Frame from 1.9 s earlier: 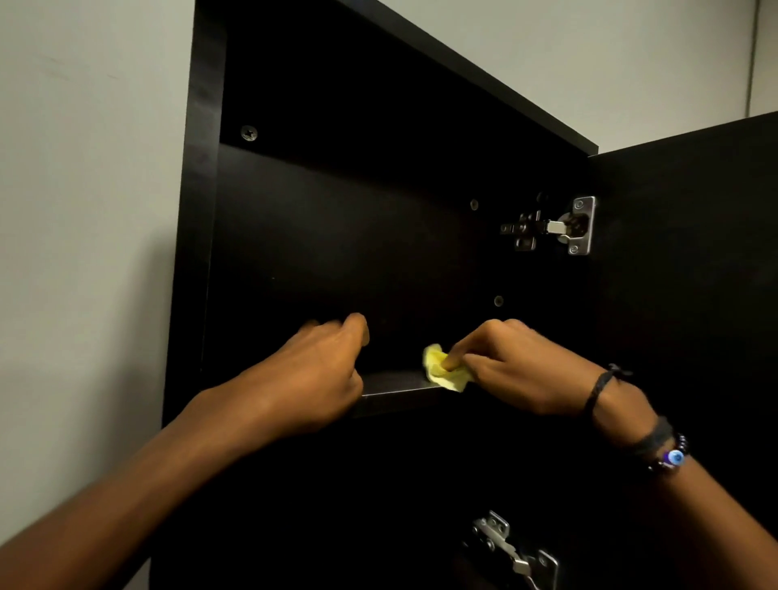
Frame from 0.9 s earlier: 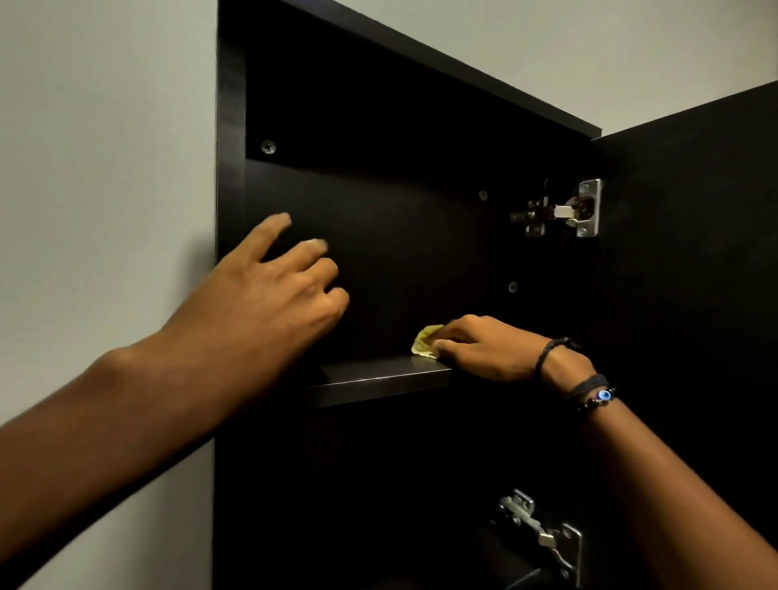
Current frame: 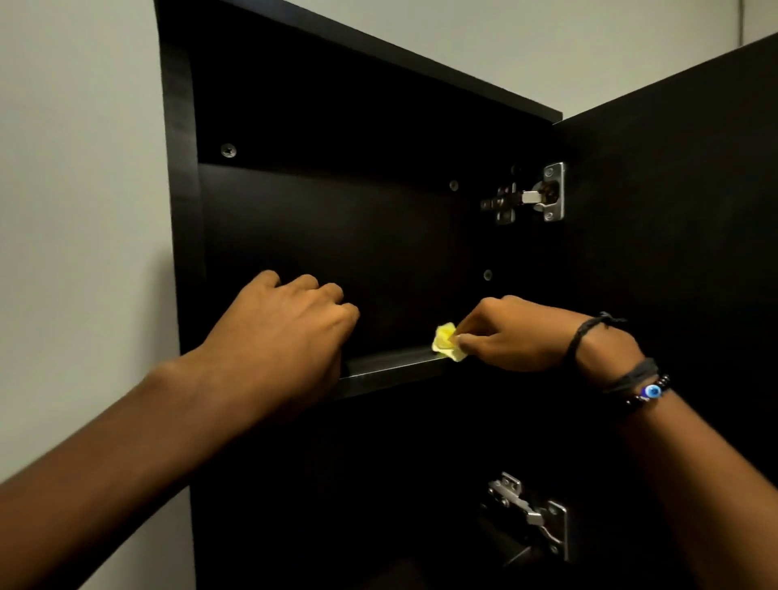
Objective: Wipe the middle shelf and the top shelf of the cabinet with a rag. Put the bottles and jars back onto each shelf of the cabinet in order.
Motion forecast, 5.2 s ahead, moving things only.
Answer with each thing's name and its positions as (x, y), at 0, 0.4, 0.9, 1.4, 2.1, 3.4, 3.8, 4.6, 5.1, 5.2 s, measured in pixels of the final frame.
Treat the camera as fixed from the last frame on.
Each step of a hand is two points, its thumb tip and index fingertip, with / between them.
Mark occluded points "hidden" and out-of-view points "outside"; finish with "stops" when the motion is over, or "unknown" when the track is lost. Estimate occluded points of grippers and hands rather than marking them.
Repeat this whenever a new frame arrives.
yellow cleaning wipe: (447, 342) (449, 331) (346, 355) (409, 351) outside outside stops
left hand: (359, 325)/(374, 299) (369, 333)/(377, 322) (333, 347)/(345, 326) (335, 400)/(340, 382) outside unknown
right hand: (450, 341)/(445, 349) (460, 330)/(457, 331) (377, 351)/(348, 353) (407, 379)/(396, 354) outside outside outside outside outside outside

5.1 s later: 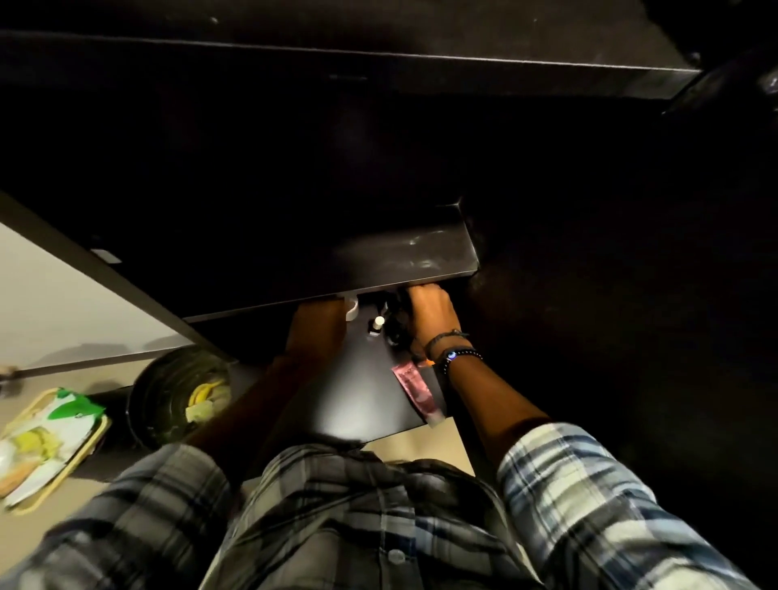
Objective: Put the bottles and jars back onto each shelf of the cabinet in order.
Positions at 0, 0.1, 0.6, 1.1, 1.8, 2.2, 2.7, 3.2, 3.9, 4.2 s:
white spray bottle: (351, 309) (338, 314) (284, 362) hidden hidden hidden hidden hidden hidden hidden
blue Nivea lotion bottle: (383, 302) (377, 305) (332, 328) outside hidden hidden hidden hidden hidden hidden
left hand: (341, 312)/(350, 308) (328, 325)/(332, 318) (284, 347)/(287, 344) unknown
right hand: (412, 311)/(404, 285) (406, 321)/(391, 287) (328, 340)/(332, 310) unknown

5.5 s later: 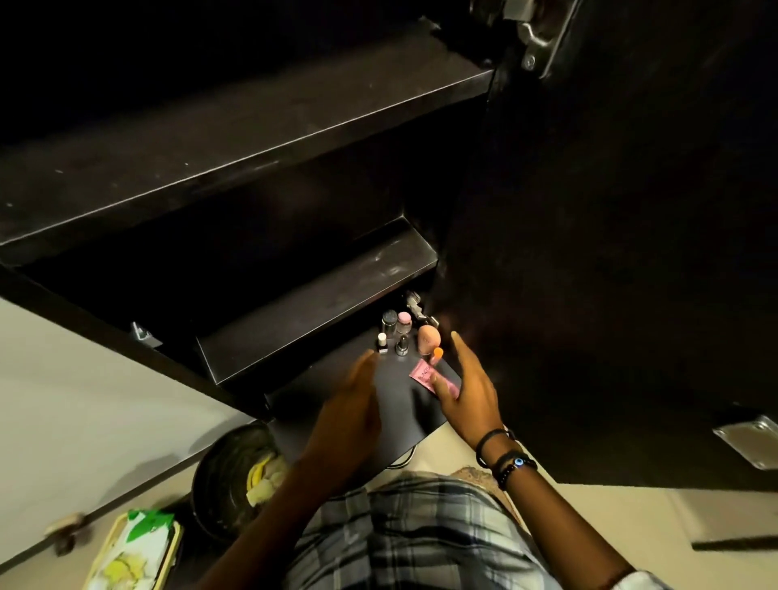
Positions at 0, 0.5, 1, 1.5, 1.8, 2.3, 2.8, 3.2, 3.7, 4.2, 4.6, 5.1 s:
peach squeeze bottle: (428, 339) (427, 337) (427, 334) (426, 332) (422, 326) (338, 278) (304, 248) (221, 69) outside outside stops
small dark bottle with white cap: (382, 343) (381, 344) (380, 345) (368, 358) (358, 359) (248, 315) hidden hidden hidden hidden (217, 297) (217, 297)
left hand: (376, 392)/(371, 355) (388, 357)/(387, 331) (378, 349)/(378, 339) (369, 358)/(365, 363) (355, 358)/(355, 363) (235, 315)/(239, 289) (213, 308)/(221, 311) (239, 303)/(232, 286) (129, 287)/(112, 247) (175, 295)/(168, 257) (318, 323)/(315, 294) (411, 365)/(389, 357)
right hand: (433, 377)/(453, 334) (427, 357)/(424, 327) (426, 351)/(420, 324) (430, 349)/(424, 333) (425, 331)/(419, 323) (352, 278)/(342, 242) (317, 243)/(294, 196) outside outside outside (307, 220)/(294, 175) (461, 374)/(457, 350)

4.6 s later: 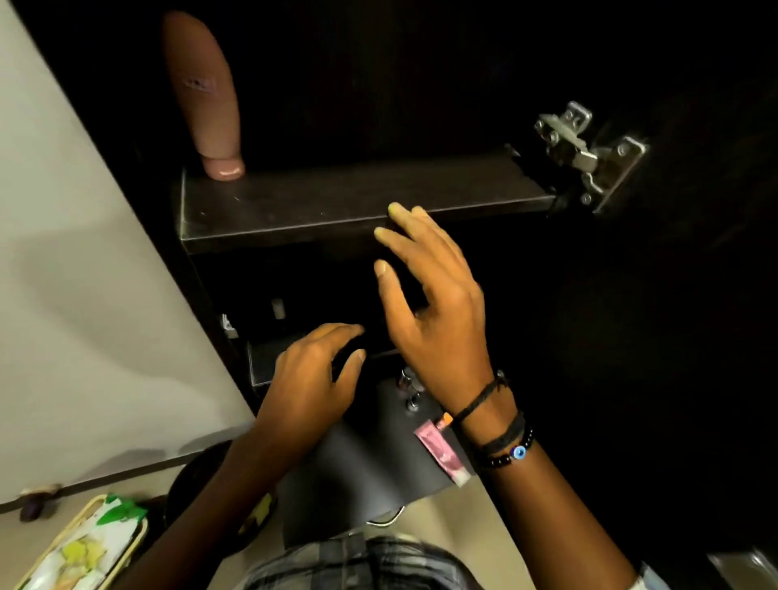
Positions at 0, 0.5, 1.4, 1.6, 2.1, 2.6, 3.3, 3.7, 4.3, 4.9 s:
small dropper bottle with black cap: (412, 401) (412, 401) (412, 395) (383, 389) (287, 353) hidden hidden hidden hidden (264, 335)
small vial with orange cap: (444, 421) (444, 421) (441, 395) (441, 389) (339, 326) (295, 313) (289, 329) (308, 323) (289, 319) (289, 315)
left hand: (363, 350)/(364, 326) (425, 413)/(403, 403) (415, 389)/(407, 396) (380, 386)/(378, 378) (285, 343)/(282, 326) (273, 347)/(276, 324) (273, 359)/(269, 319) (273, 365)/(268, 320) (299, 383)/(265, 321) (307, 390)/(288, 335)
right hand: (387, 266)/(387, 232) (466, 438)/(466, 414) (435, 431)/(435, 412) (440, 394)/(438, 382) (343, 325)/(351, 301) (293, 321)/(298, 296) (294, 335)/(292, 316) (299, 336)/(305, 335) (291, 339)/(300, 324) (314, 347)/(319, 324)

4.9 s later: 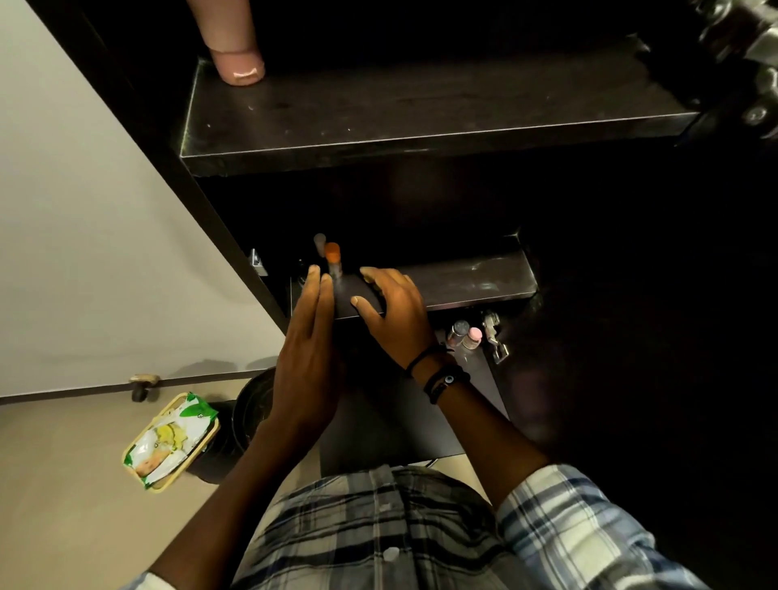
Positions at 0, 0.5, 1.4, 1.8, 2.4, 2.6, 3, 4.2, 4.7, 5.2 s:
black and red Wild Stone bottle: (457, 335) hidden hidden (443, 345) (391, 308) (358, 241) (272, 36) (297, 11) (304, 45) (304, 45)
slim pink bottle: (472, 338) hidden hidden hidden (443, 311) (438, 243) (399, 23) (344, 10) (348, 45) (348, 45)
left hand: (344, 341)/(327, 282) (386, 373)/(404, 326) (453, 343)/(462, 320) (437, 350)/(439, 332) (393, 321)/(383, 280) (358, 259)/(326, 192) outside (281, 74)/(286, 15) (371, 259)/(408, 217) (431, 398)/(434, 386)
right hand: (357, 296)/(365, 272) (452, 335)/(454, 335) (481, 355)/(471, 328) (468, 357)/(465, 343) (444, 313)/(461, 287) (444, 249)/(477, 199) outside (349, 54)/outside (444, 246)/(436, 179) (485, 439)/(486, 421)

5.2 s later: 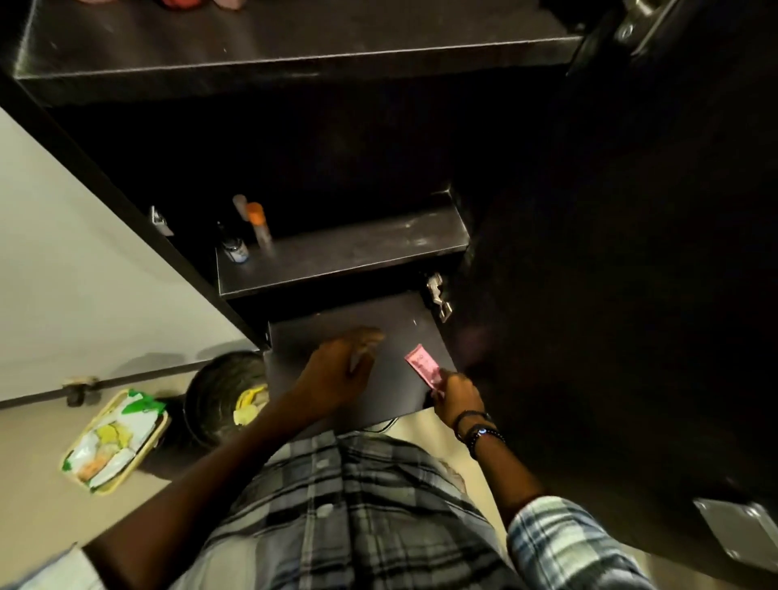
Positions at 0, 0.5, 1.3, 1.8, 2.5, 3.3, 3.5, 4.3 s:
pink tube with white cap: (425, 367) (397, 360) (337, 210) (328, 227) (328, 227) (328, 227) (328, 227) hidden
black cabinet door: (638, 292) (638, 292) (638, 292) (638, 292) (732, 354) (701, 525) (476, 567) outside
left hand: (372, 353)/(378, 344) (346, 360)/(346, 349) (255, 285)/(266, 275) (250, 299)/(266, 290) (392, 437)/(405, 418) (400, 565)/(391, 514) (343, 564)/(342, 504) (111, 400)/(127, 374)
right hand: (436, 393)/(436, 377) (396, 368)/(400, 373) (334, 219)/(341, 230) (333, 244)/(343, 252) (565, 504)/(591, 518) (441, 556)/(456, 565) (359, 540)/(380, 574) (213, 391)/(231, 433)

